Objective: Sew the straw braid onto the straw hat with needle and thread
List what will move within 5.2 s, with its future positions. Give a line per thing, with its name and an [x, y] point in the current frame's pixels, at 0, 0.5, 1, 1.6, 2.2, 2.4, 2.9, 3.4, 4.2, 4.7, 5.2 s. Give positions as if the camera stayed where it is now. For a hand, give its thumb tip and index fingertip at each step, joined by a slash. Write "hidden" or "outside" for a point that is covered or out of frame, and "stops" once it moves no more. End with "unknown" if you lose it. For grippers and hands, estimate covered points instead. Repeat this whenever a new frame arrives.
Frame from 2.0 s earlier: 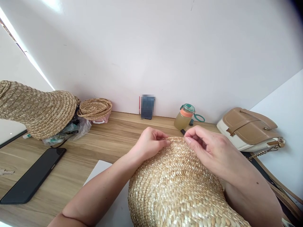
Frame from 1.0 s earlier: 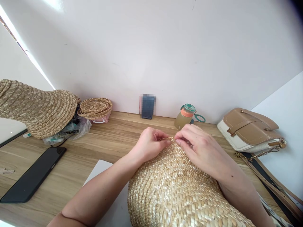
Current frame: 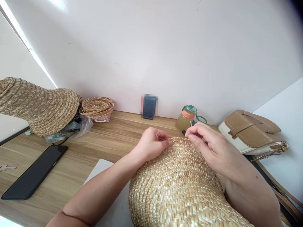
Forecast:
sewing needle with thread: [191, 124] [186, 129] [184, 131] [182, 131] [182, 131] [182, 131] [184, 132] [189, 133] [183, 131] [182, 131] [181, 133]
right hand: [191, 134]/[188, 140] [182, 143]/[180, 141] [182, 143]/[179, 144] [182, 140]/[179, 143] [182, 141]/[179, 144] [182, 141]/[179, 144] [185, 142]/[183, 145] [189, 142]/[187, 145] [181, 142]/[179, 143] [183, 140]/[181, 145] [183, 141]/[179, 145]

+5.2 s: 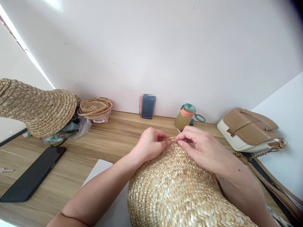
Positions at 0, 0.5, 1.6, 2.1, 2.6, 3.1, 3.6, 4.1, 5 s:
sewing needle with thread: [179, 132] [178, 132] [180, 128] [184, 125] [187, 124] [193, 121] [200, 116] [201, 114] [180, 142]
right hand: [182, 140]/[178, 144] [181, 141]/[178, 146] [182, 134]/[182, 141] [185, 133]/[184, 139] [187, 129]/[187, 108] [190, 124]/[189, 126] [196, 119]/[195, 120] [197, 119]/[196, 118] [187, 142]/[178, 144]

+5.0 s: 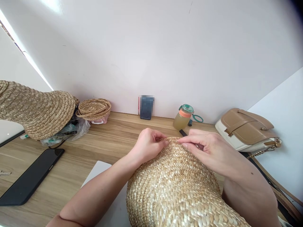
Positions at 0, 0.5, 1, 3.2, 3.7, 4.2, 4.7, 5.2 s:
woven straw hat: [177, 188] [177, 188] [177, 189] [183, 185] stops
sewing needle with thread: [178, 142] [178, 142] [178, 144] hidden hidden hidden [172, 124] [185, 113]
right hand: [184, 142]/[176, 144] [186, 145]/[179, 150] [187, 144]/[178, 149] unknown

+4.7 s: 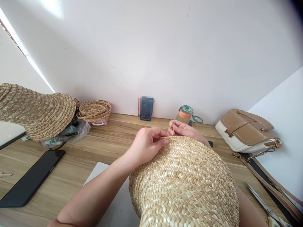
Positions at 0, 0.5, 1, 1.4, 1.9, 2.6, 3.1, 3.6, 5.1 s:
woven straw hat: [184, 187] [184, 187] [184, 187] [184, 188] [184, 190] [186, 188] [186, 187] [169, 185] [170, 188]
sewing needle with thread: [172, 125] [184, 114] [192, 117] [194, 118] hidden hidden hidden hidden hidden
left hand: [169, 141]/[170, 141] [169, 141]/[168, 142] [169, 142]/[169, 143] [170, 142]/[169, 143] [171, 145]/[170, 148] [163, 141]/[164, 146] [165, 140]/[164, 145] [161, 140]/[161, 141] [166, 143]/[168, 143]
right hand: [172, 126]/[171, 128] [183, 121]/[185, 119] [187, 118]/[189, 118] [187, 119]/[187, 116] [177, 137]/[175, 142] [172, 144]/[174, 145] [172, 143]/[174, 143] [167, 139]/[168, 140] [174, 134]/[170, 125]

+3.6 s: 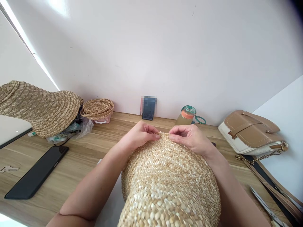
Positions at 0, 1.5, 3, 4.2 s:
left hand: [163, 139]/[163, 140] [169, 143]/[170, 143] [170, 143]/[170, 143] [170, 144]/[173, 141]
right hand: [169, 138]/[170, 139] [176, 133]/[173, 125] [180, 141]/[179, 145] [179, 139]/[175, 142]

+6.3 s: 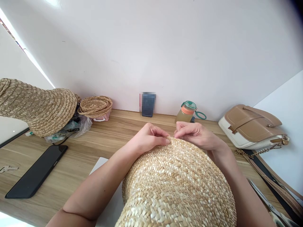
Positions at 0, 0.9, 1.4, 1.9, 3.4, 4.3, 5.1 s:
woven straw hat: [178, 186] [177, 186] [176, 185] [170, 187] [169, 183] stops
sewing needle with thread: hidden hidden hidden hidden [175, 126] [175, 140] [175, 140]
left hand: [173, 143]/[174, 142] [172, 143]/[173, 143] [171, 142]/[172, 142] [167, 139]/[165, 142] [165, 138]/[164, 139] stops
right hand: [178, 138]/[173, 141] [173, 137]/[171, 134] [173, 136]/[177, 140] [170, 139]/[169, 143] [175, 129]/[175, 131] [183, 140]/[175, 145] [184, 141]/[176, 146]

